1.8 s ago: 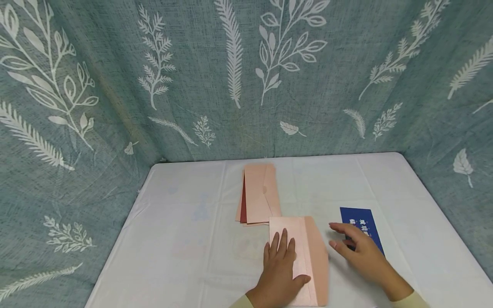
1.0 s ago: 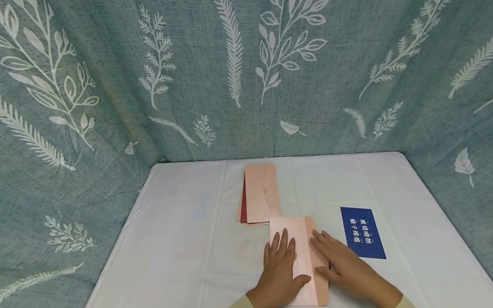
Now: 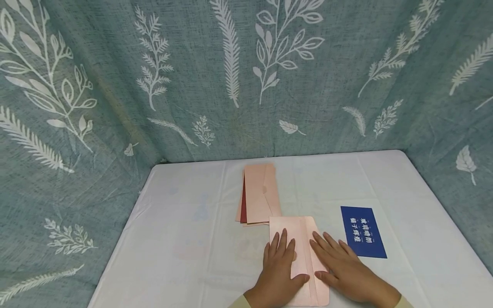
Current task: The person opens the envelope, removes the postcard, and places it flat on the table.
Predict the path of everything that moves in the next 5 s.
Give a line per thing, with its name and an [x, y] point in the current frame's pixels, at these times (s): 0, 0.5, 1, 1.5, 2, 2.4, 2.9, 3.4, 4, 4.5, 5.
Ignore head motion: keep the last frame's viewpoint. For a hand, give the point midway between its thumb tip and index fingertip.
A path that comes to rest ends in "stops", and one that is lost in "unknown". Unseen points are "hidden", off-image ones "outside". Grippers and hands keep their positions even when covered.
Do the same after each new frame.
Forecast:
left hand: [291, 254] [287, 245] [274, 228] [253, 215] [232, 205] [220, 200] [215, 197] [218, 195] [222, 190] [225, 189] [232, 187]

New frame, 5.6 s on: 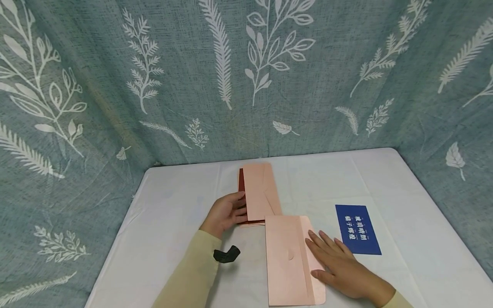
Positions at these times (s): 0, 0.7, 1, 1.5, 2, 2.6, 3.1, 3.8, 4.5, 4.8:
pink envelope: [262, 192] [263, 191] [262, 192] [259, 191] [250, 187] [254, 190] [264, 197] [277, 218] [283, 238] [287, 244]
left hand: [237, 192] [239, 199] [239, 199] [236, 198] [228, 197] [231, 199] [238, 207] [250, 224] [256, 242] [259, 248]

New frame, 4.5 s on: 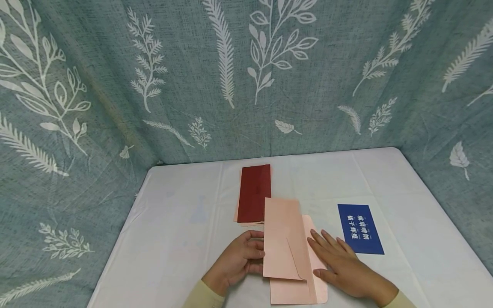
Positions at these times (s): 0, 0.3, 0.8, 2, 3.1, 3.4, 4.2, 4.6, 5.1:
pink envelope: [284, 238] [288, 245] [290, 250] stops
left hand: [256, 242] [259, 248] [261, 255] [257, 236] [275, 260] unknown
right hand: [298, 251] [298, 251] [298, 251] [298, 251] [298, 251] [299, 250] [292, 247] [279, 248] [278, 250]

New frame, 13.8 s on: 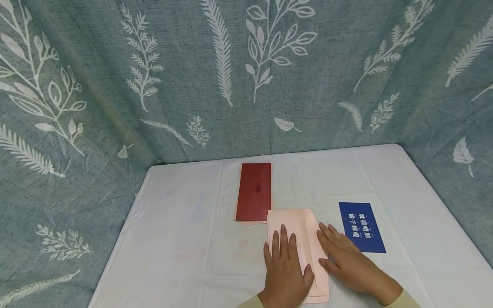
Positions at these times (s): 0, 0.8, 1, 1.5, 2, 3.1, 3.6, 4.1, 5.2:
left hand: [291, 246] [297, 259] stops

